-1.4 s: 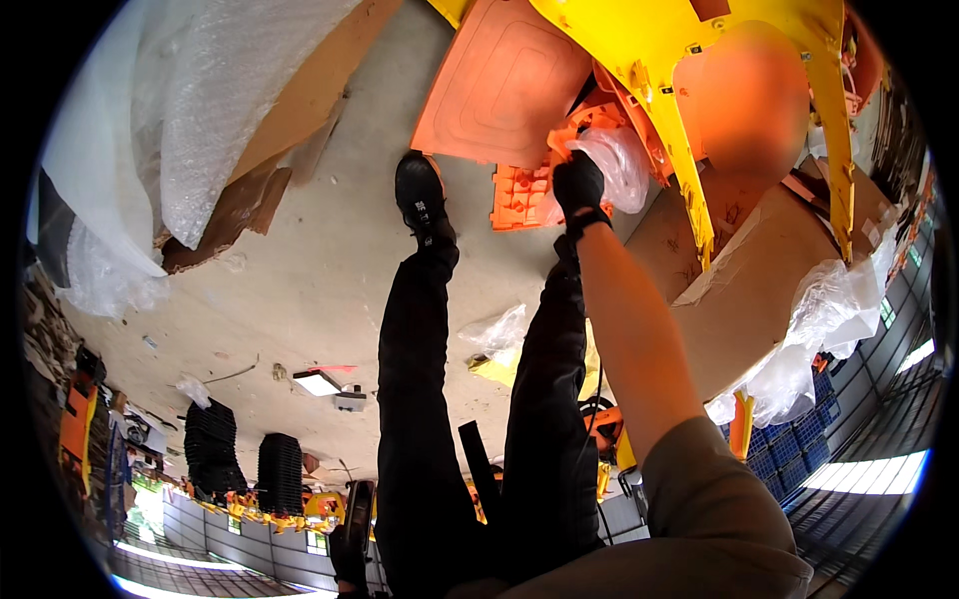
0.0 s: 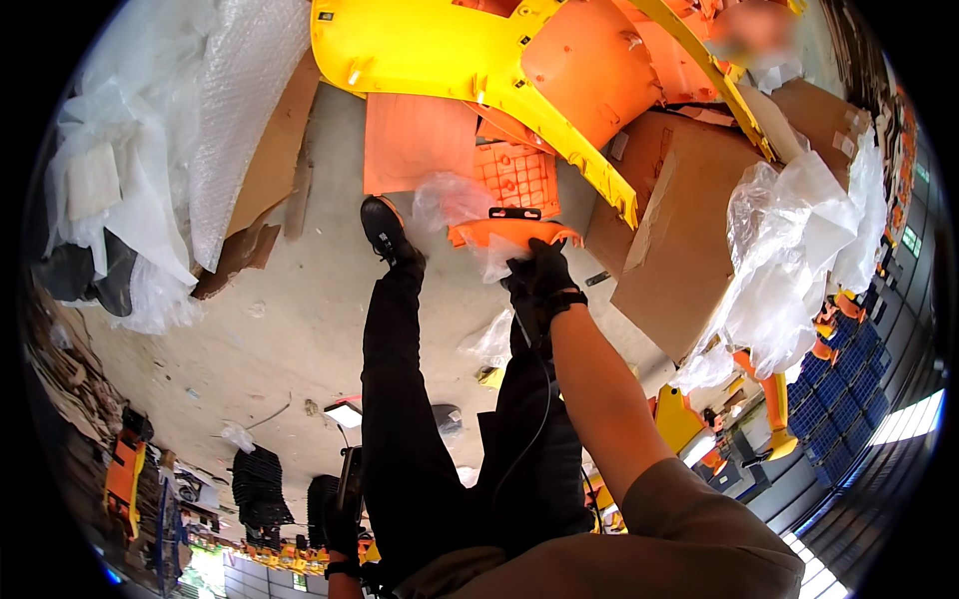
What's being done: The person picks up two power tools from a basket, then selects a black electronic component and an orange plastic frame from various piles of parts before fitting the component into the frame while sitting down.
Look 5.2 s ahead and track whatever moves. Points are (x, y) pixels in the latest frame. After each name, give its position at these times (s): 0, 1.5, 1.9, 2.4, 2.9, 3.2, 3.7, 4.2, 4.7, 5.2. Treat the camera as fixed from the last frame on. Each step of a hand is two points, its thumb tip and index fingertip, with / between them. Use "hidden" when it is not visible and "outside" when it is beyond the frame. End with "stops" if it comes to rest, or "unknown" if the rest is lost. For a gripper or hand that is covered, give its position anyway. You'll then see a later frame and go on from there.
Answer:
black electronic component with cable: (349, 479) (663, 462) (743, 530) (765, 538) (749, 523) (738, 520) (745, 531) (749, 513) (755, 513) (755, 529)
orange plastic frame: (512, 234) (509, 155) stops
clear plastic bag: (454, 205) (430, 182) stops
left hand: (350, 492)/(354, 499) (618, 528)/(607, 483) (722, 573)/(775, 554) (734, 569)/(805, 563) (719, 553)/(728, 521) (703, 537)/(717, 502) (696, 545)/(737, 528) (700, 541)/(712, 522) (721, 561)/(748, 545) (720, 582)/(744, 567)
right hand: (529, 241)/(527, 236) (769, 399)/(769, 347) (775, 477)/(778, 450) (789, 500)/(794, 479) (793, 504)/(798, 490) (786, 509)/(795, 498) (781, 516)/(801, 506) (814, 479)/(833, 456) (820, 455)/(815, 445) (812, 472)/(801, 460)

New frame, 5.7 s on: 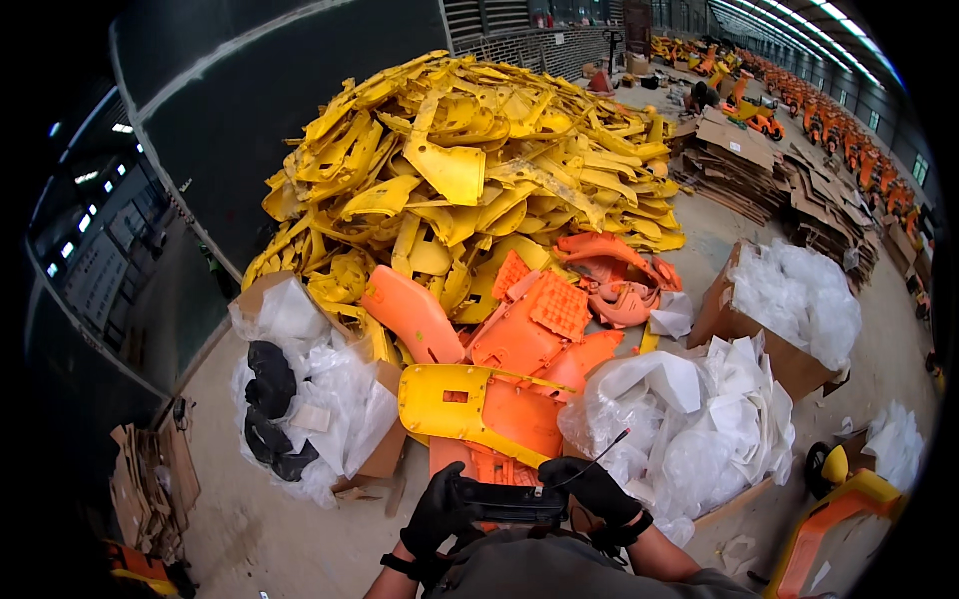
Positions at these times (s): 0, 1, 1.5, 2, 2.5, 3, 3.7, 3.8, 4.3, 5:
black electronic component with cable: (509, 502) (517, 494) (517, 495) (437, 511) (353, 527) (348, 534) (371, 540) (366, 541) (357, 538) (353, 533)
left hand: (479, 511)/(460, 468) (488, 507)/(471, 467) (489, 502)/(472, 460) (416, 524)/(403, 470) (335, 519)/(345, 510) (334, 512)/(349, 518) (361, 525)/(372, 532) (355, 525)/(366, 530) (348, 523)/(361, 525) (347, 521)/(353, 523)
right hand: (554, 478)/(543, 470) (560, 460)/(553, 467) (560, 471)/(556, 472) (471, 503)/(475, 507) (370, 517)/(376, 524) (363, 535)/(366, 540) (425, 558)/(430, 556) (423, 559)/(430, 556) stops

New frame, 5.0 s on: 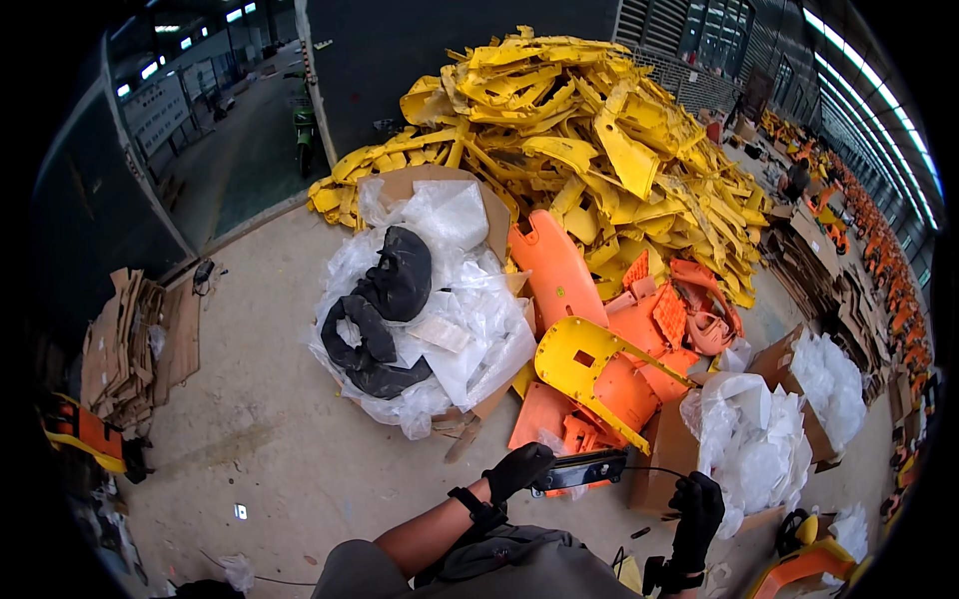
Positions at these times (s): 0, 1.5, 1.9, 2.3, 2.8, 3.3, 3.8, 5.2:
black electronic component with cable: (577, 470) (586, 483) (579, 483) (586, 487) (659, 513) (724, 554) (739, 588) outside
left hand: (553, 458)/(551, 461) (559, 469)/(560, 468) (551, 468)/(553, 471) (553, 470)/(555, 472) (628, 491)/(626, 495) (710, 538)/(707, 539) (735, 579)/(738, 574) outside
right hand: (697, 484)/(692, 479) (679, 504)/(672, 502) (673, 503)/(667, 502) (671, 516)/(668, 511) (721, 556)/(714, 553) outside/(741, 598) outside unknown

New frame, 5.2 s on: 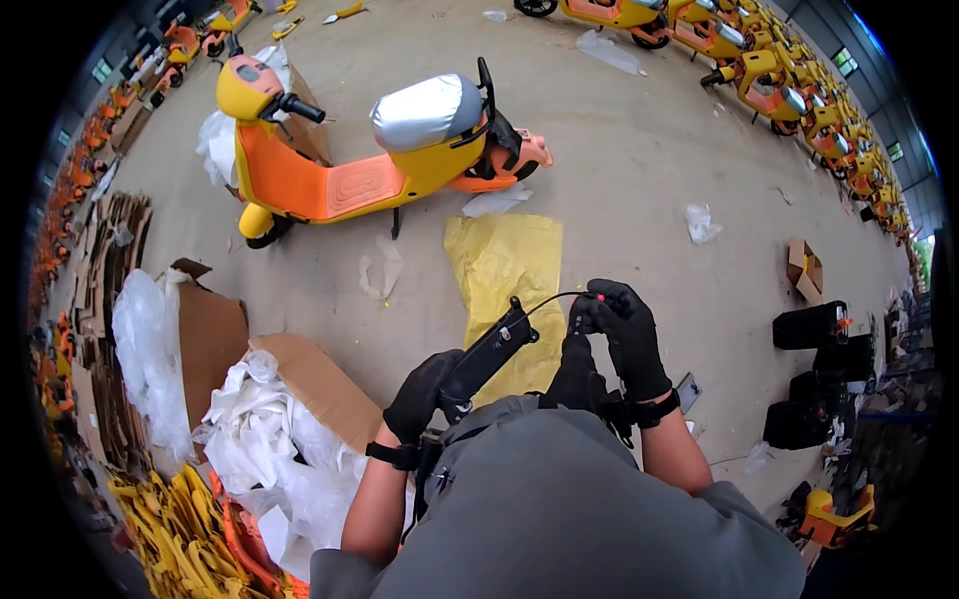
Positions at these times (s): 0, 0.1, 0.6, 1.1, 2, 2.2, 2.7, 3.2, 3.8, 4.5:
black electronic component with cable: (487, 355) (534, 317) (676, 182) (670, 111) (603, 11) (585, 5) outside outside outside outside
left hand: (450, 363)/(467, 357) (498, 325)/(508, 319) (655, 197)/(653, 186) (652, 114)/(655, 114) (591, 16)/(589, 21) (572, 9)/(574, 17) outside outside outside outside
right hand: (597, 304)/(592, 289) (634, 265)/(630, 254) (721, 163)/(713, 150) (719, 104)/(709, 109) outside outside outside outside outside outside

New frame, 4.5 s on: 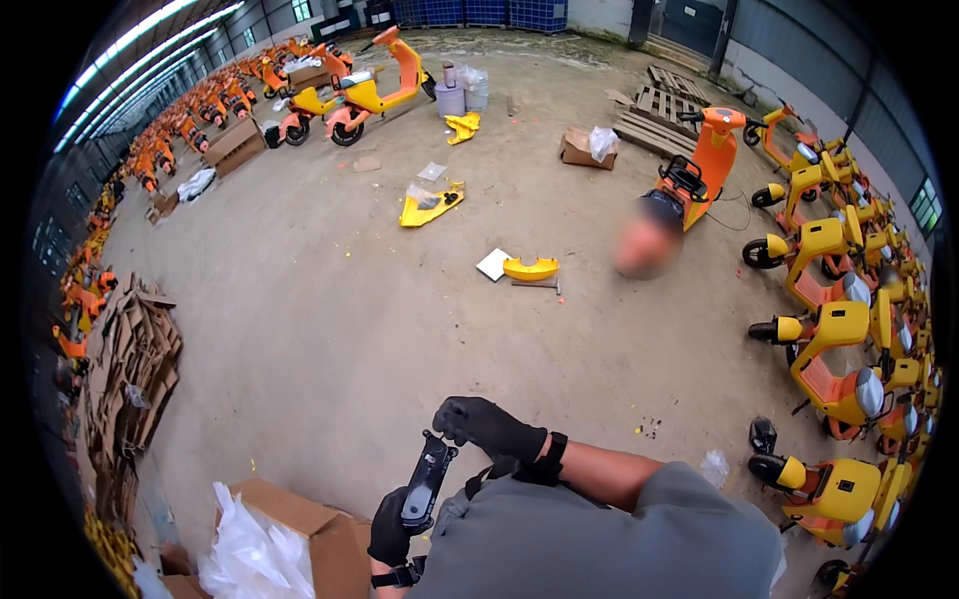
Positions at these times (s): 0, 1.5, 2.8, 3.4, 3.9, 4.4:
black electronic component with cable: (427, 479) (205, 253) (193, 180) (199, 159) (198, 152) (204, 134)
left hand: (424, 513)/(415, 492) (213, 268)/(214, 269) (189, 184)/(193, 189) (194, 161)/(198, 165) (192, 152)/(195, 153) (201, 138)/(201, 137)
right hand: (441, 416)/(440, 428) (205, 207)/(210, 216) (197, 171)/(196, 173) (204, 150)/(205, 152) (205, 147)/(206, 150) (208, 127)/(209, 132)

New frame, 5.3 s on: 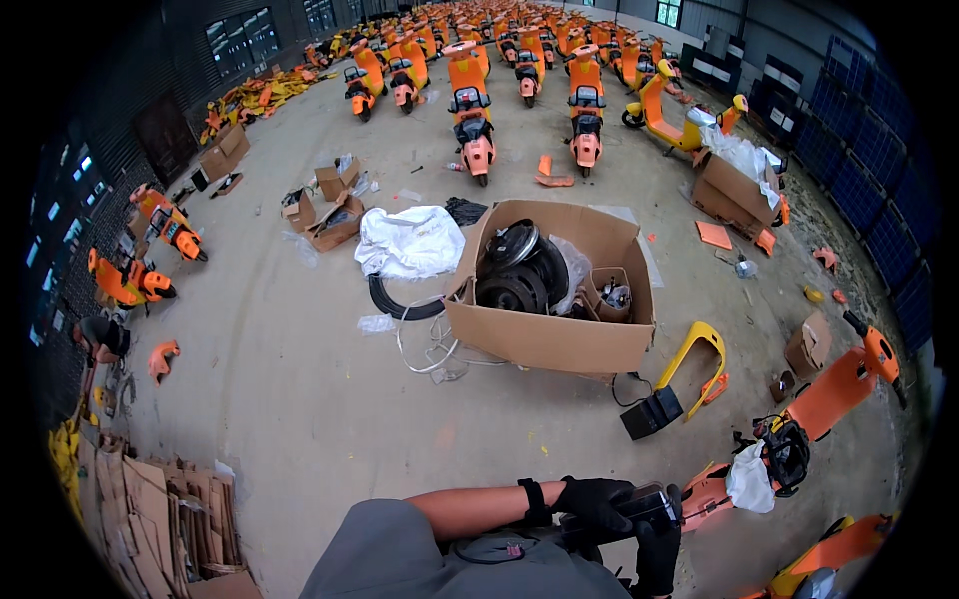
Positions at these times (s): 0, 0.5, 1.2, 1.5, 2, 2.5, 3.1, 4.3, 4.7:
black electronic component with cable: (637, 508) (697, 389) (737, 343) (752, 332) (756, 300) (792, 313) (809, 332) (778, 267) (768, 242)
left hand: (624, 528)/(632, 510) (701, 411)/(695, 393) (736, 349)/(737, 338) (745, 340)/(749, 334) (756, 306)/(753, 300) (794, 318)/(786, 309) (811, 334)/(810, 323) (777, 270)/(780, 274) (763, 250)/(766, 258)
right hand: (642, 526)/(671, 489) (727, 403)/(724, 386) (792, 366)/(781, 364) (813, 358)/(798, 352) (801, 323)/(791, 321) (821, 342)/(814, 338) (837, 373)/(833, 369) (813, 280)/(805, 281) (800, 246)/(795, 248)

